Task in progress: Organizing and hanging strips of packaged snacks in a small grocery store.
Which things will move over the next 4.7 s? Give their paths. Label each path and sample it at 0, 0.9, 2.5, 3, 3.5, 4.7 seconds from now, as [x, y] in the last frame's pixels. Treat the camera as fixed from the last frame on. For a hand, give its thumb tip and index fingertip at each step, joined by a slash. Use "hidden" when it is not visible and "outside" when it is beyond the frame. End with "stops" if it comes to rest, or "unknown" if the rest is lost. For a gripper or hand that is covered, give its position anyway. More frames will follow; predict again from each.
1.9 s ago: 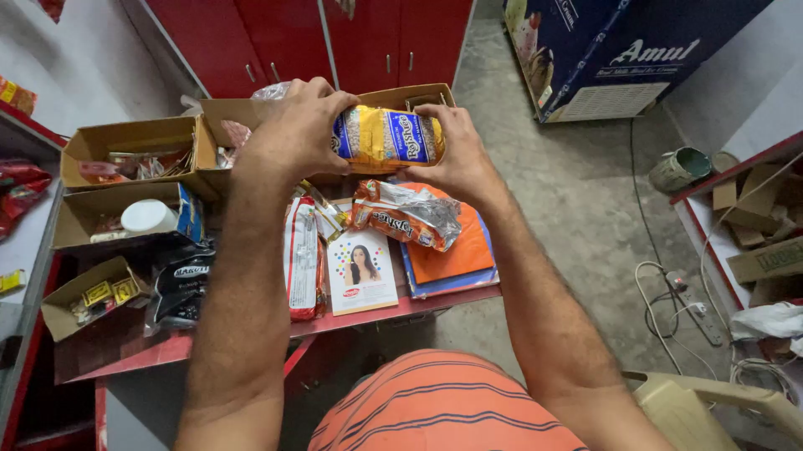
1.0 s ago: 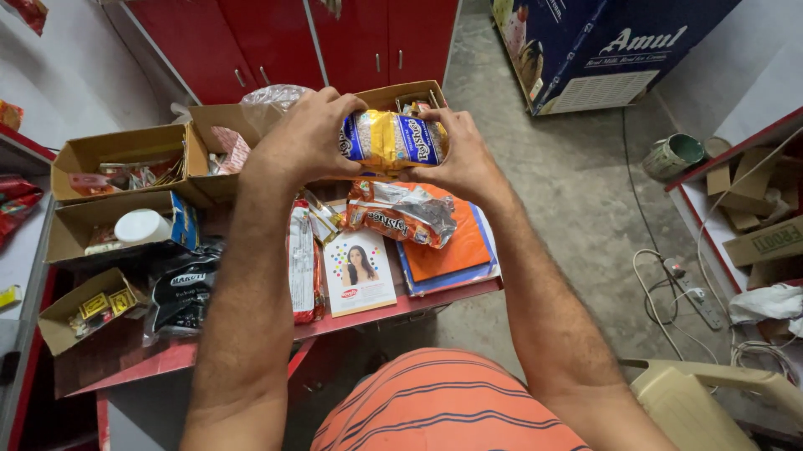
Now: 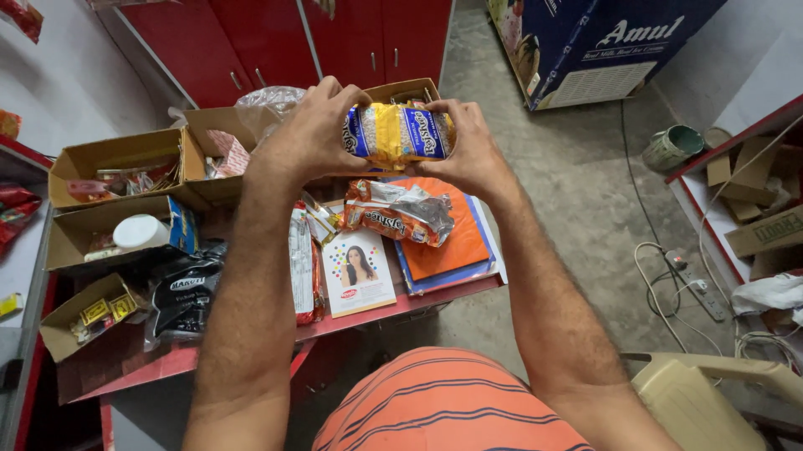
blue and yellow sachet strip: [394, 134] [392, 133] outside outside outside outside
left hand: [366, 176]/[362, 105] [364, 177]/[366, 104] outside outside outside outside
right hand: [408, 174]/[429, 107] [407, 174]/[422, 108] outside outside outside outside

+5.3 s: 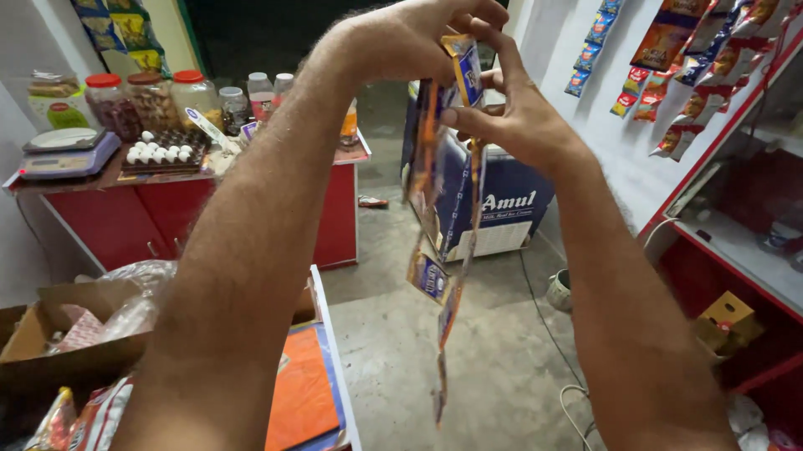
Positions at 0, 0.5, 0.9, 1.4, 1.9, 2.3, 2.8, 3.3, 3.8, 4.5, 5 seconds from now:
blue and yellow sachet strip: [454, 125] [448, 94] [445, 84] [427, 58] [435, 36] [435, 34] [444, 30] [427, 24] [382, 36] [378, 36] [376, 19]
left hand: [448, 87]/[501, 12] [463, 38]/outside [457, 28]/[463, 2] [435, 5]/outside outside [433, 2]/[437, 7] outside/[394, 12] outside/[369, 8] outside/[287, 3] outside outside
right hand: [448, 124]/[479, 26] [448, 76]/outside [444, 59]/outside [431, 15]/outside outside outside outside [429, 32]/[427, 4] [415, 66]/[403, 40] [377, 53]/[394, 25] [360, 43]/[386, 3]

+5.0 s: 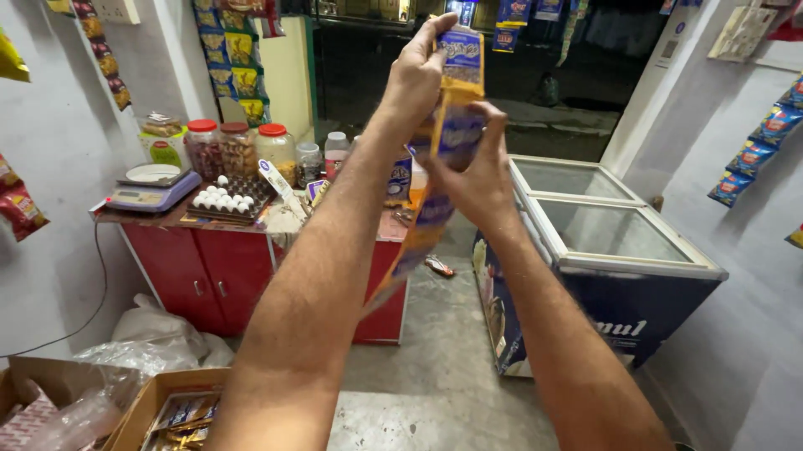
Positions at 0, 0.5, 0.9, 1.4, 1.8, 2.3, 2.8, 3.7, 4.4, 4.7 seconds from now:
blue and yellow sachet strip: [454, 125] [430, 156] [435, 115] [394, 122] [401, 115] [439, 117] outside outside outside outside
left hand: [441, 47]/[453, 14] outside outside outside outside outside [750, 47]/[791, 58] outside outside outside
right hand: [418, 161]/[469, 109] [405, 185]/[441, 111] [402, 167]/[443, 93] [413, 215]/[440, 145] [410, 243]/[417, 170] [405, 218]/[425, 132] [480, 7]/outside unknown

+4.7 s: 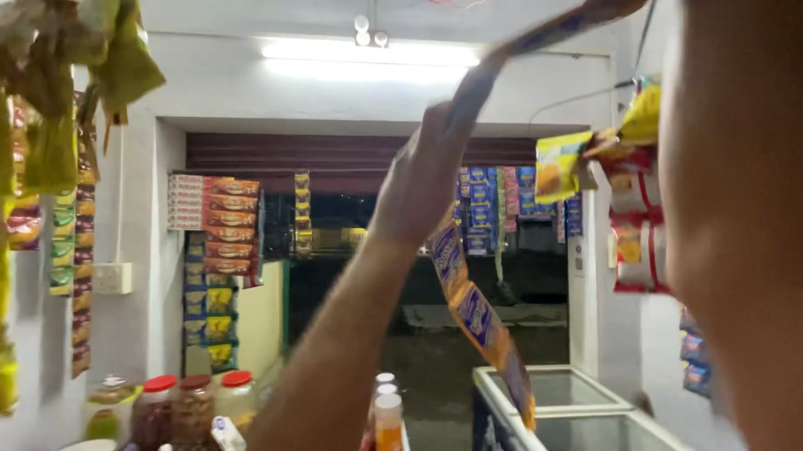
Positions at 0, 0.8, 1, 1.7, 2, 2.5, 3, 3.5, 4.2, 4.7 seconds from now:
blue and yellow sachet strip: [474, 94] [365, 207] [360, 219] [317, 188] [308, 192] [332, 200] [325, 207] [327, 208] [335, 203] [331, 212]
left hand: [441, 139]/[463, 77] [352, 83]/[336, 71] [349, 110]/[312, 66] [321, 137]/[308, 104] [314, 131]/[303, 104] [327, 157]/[315, 128] [328, 141]/[301, 114] [316, 56]/[310, 55] [318, 78]/[313, 81] [314, 75]/[312, 83]
right hand: [533, 69]/[553, 51] [402, 72]/[421, 56] [380, 59]/[399, 45] [344, 31]/[341, 35] [349, 49]/[384, 34] [338, 83]/[354, 78] [325, 71]/[322, 73] [328, 85]/[321, 92] [335, 103]/[336, 109] [332, 117]/[339, 118]

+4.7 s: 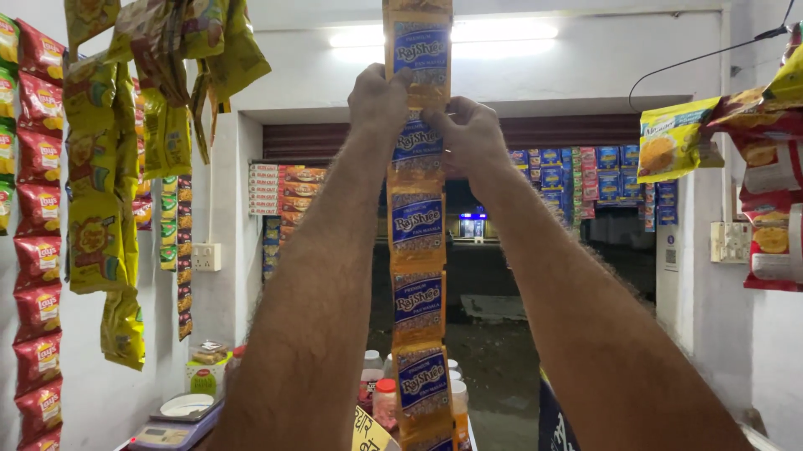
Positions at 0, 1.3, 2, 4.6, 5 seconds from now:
blue and yellow sachet strip: [418, 213] [430, 257] [422, 256] [430, 258] [442, 249]
left hand: [405, 70]/[401, 79] [408, 81]/[395, 89] [391, 72]/[382, 80] [396, 90]/[386, 98] [409, 110]/[410, 99]
right hand: [425, 114]/[429, 114] [428, 113]/[430, 86] [426, 121]/[438, 78] [432, 145]/[445, 113] [443, 90]/[459, 87]

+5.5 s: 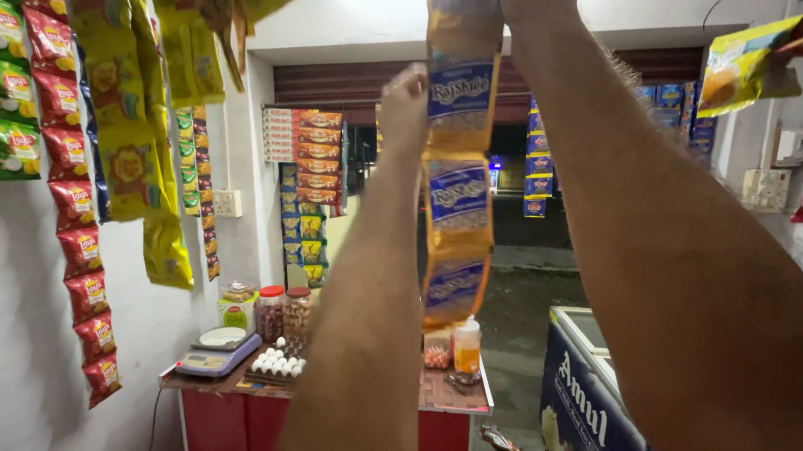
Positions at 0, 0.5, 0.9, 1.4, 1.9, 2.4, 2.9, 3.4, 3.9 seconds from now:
blue and yellow sachet strip: [459, 163] [459, 155] [457, 164] [455, 152] [454, 126] [452, 119] [444, 103] [443, 84] [450, 115]
left hand: [438, 76]/[438, 80] [434, 143]/[442, 151] [428, 151]/[437, 156] [452, 210]/[457, 198] [450, 236]/[453, 225] [386, 112]/[399, 113] [411, 86]/[418, 104] [416, 80]/[413, 105] [431, 94]/[425, 123]
right hand: outside/[472, 4] [455, 14]/[469, 8] [449, 49]/[484, 24] [475, 76]/[487, 69] [479, 55]/[493, 63] [475, 76]/[506, 57] [470, 88]/[472, 119] [467, 104]/[469, 126] [469, 106]/[484, 74]

